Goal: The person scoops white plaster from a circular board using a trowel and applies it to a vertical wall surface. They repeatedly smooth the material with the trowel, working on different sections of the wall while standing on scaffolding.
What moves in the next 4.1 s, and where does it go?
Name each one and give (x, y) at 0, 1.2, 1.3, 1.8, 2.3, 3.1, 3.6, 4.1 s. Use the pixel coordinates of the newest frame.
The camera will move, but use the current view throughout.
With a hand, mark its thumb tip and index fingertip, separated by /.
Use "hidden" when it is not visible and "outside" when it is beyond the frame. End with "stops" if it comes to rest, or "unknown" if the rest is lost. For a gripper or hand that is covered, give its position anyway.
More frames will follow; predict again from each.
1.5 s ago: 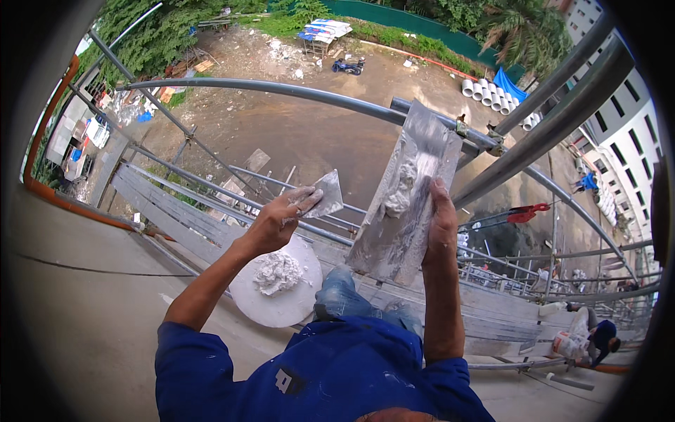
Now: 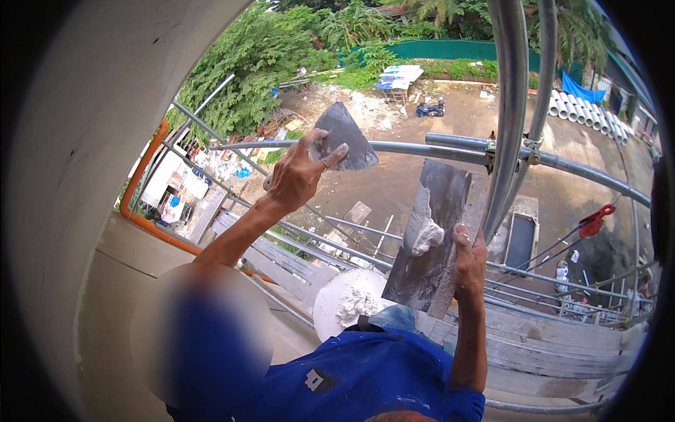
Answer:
wide metal putty knife: (337, 142) (275, 20) (281, 15) outside outside (331, 9) (327, 14) (308, 16)
rectangular plastering trowel with wooden grip: (435, 238) (445, 289) (445, 289) (449, 295) stops
left hand: (316, 166)/(342, 155) (307, 40)/(287, 16) (315, 35)/(293, 10) (325, 14)/outside outside (301, 17)/outside (301, 15)/outside (278, 24)/(312, 5)
right hand: (456, 228)/(452, 219) (464, 284)/(466, 272) (464, 284)/(466, 272) (467, 290)/(467, 279) (465, 295)/(465, 286) (467, 293)/(466, 283) (464, 290)/(464, 280) (461, 291)/(462, 281)

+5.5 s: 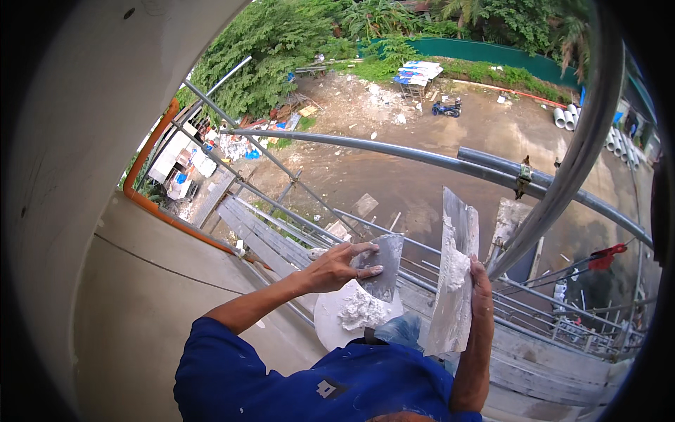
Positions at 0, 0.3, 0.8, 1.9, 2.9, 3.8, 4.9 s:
wide metal putty knife: (374, 266) (345, 108) outside (328, 176) (206, 51) (490, 256) (458, 250)
rectangular plastering trowel with wooden grip: (454, 272) (445, 278) (448, 296) (428, 273) (461, 299) (527, 296) (512, 299)
left hand: (358, 271)/(383, 270) (323, 134)/(357, 114) (323, 13)/outside (313, 191)/(319, 169) (202, 49)/(210, 41) (471, 281)/(480, 270) (423, 248)/(457, 274)
right hand: (470, 260)/(455, 254) (470, 267)/(458, 256) (471, 291)/(464, 281) (448, 260)/(436, 257) (482, 293)/(470, 282) (549, 320)/(543, 305) (537, 299)/(533, 281)

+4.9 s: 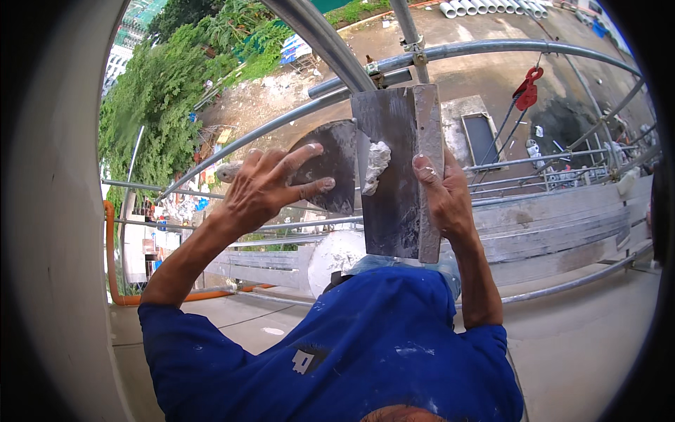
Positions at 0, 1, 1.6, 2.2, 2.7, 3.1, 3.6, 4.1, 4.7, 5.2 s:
wide metal putty knife: (320, 167) (148, 17) (134, 44) (180, 35) (161, 30) (129, 89) (308, 207) (220, 99) (128, 47) (172, 57)
rectangular plastering trowel with wooden grip: (399, 173) (426, 214) (428, 215) (428, 219) (425, 220) (419, 218) (376, 178) (398, 188) (421, 207) (423, 210)
left hand: (292, 184)/(330, 185) (191, 4)/outside (173, 37)/(140, 39) (173, 62)/(181, 28) (144, 58)/(157, 18) (127, 113)/(126, 84) (281, 216)/(316, 217) (232, 131)/(226, 100) (162, 40)/(132, 40) (190, 76)/(178, 48)
right hand: (419, 157)/(414, 146) (447, 203)/(442, 192) (448, 205)/(443, 192) (446, 209)/(443, 198) (443, 208)/(439, 198) (436, 207)/(433, 197) (391, 164)/(391, 157) (418, 178)/(414, 166) (442, 199)/(439, 186) (443, 201)/(439, 191)

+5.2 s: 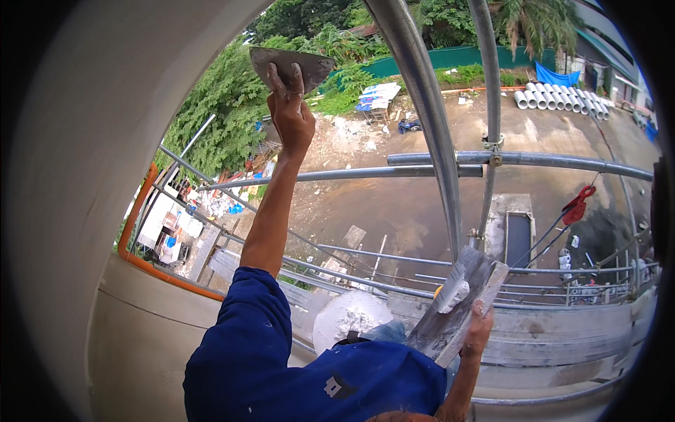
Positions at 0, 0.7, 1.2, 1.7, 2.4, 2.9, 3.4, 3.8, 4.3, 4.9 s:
wide metal putty knife: (289, 72) (284, 45) (221, 104) (380, 284) (322, 52) (328, 45) (233, 88) (244, 181) (404, 276) (362, 267)
rectangular plastering trowel with wooden grip: (459, 304) (457, 303) (453, 302) (445, 287) (445, 281) (449, 288) (450, 289) (453, 282) (444, 274) (482, 281)
left hand: (298, 98)/(299, 67) (260, 62)/(291, 34) (210, 126)/(220, 99) (363, 296)/(388, 290) (295, 67)/(308, 50) (292, 55)/(308, 32) (222, 108)/(232, 85) (250, 197)/(255, 195) (389, 288)/(396, 285) (355, 280)/(357, 285)
right hand: (479, 302)/(478, 291) (475, 300)/(475, 289) (472, 300)/(470, 289) (466, 273)/(450, 267) (471, 275)/(467, 265) (472, 284)/(469, 274) (473, 284)/(469, 276) (475, 284)/(471, 275) (450, 297)/(448, 292) (514, 276)/(492, 273)

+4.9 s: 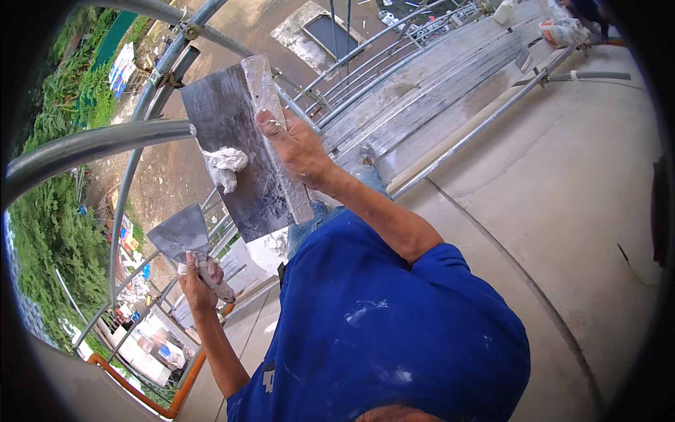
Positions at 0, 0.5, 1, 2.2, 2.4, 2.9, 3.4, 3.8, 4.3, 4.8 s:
wide metal putty knife: (186, 241) (230, 255) (221, 255) (29, 151) hidden hidden hidden hidden hidden hidden
rectangular plastering trowel with wooden grip: (245, 150) (194, 182) (210, 184) (321, 118) (352, 123) (369, 136) (374, 142) (374, 140) (354, 141) (357, 137)
left hand: (193, 254)/(200, 253) (229, 257)/(237, 256) (227, 278)/(224, 261) unknown
right hand: (262, 114)/(254, 127) (182, 142)/(188, 141) (189, 156)/(199, 146) (324, 85)/(318, 92) (358, 95)/(350, 99) (374, 108)/(369, 110) (383, 116)/(375, 116) (383, 115)/(375, 118) (360, 114)/(356, 117) (366, 110)/(360, 111)

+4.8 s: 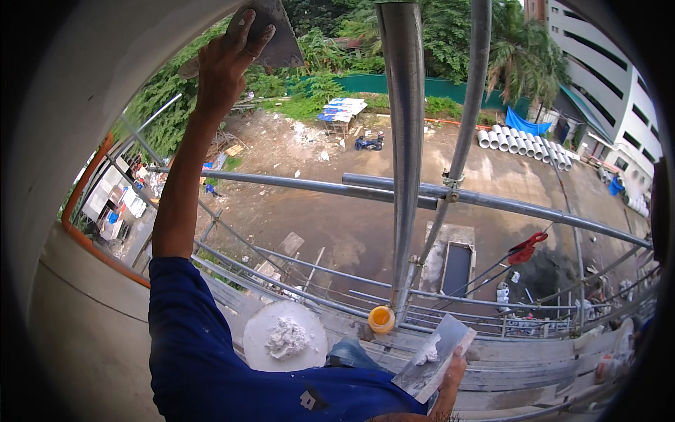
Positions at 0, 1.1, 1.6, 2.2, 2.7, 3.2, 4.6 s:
wide metal putty knife: (262, 38) (439, 313) (512, 207) (491, 0) (538, 73) (506, 52) (315, 44)
rectangular plastering trowel with wooden grip: (435, 357) (513, 317) (521, 328) (524, 380) (522, 371) (488, 362) (479, 362)
left hand: (234, 55)/(271, 30) (410, 317)/(438, 332) (490, 237)/(518, 225) (490, 28)/outside (532, 115)/(562, 91) (453, 47)/(501, 34) (265, 52)/(310, 19)
right hand: (460, 347)/(452, 344) (537, 303)/(530, 295) (544, 319)/(540, 312) (549, 372)/(547, 365) (543, 361)/(541, 356) (510, 353)/(507, 344) (501, 352)/(497, 347)

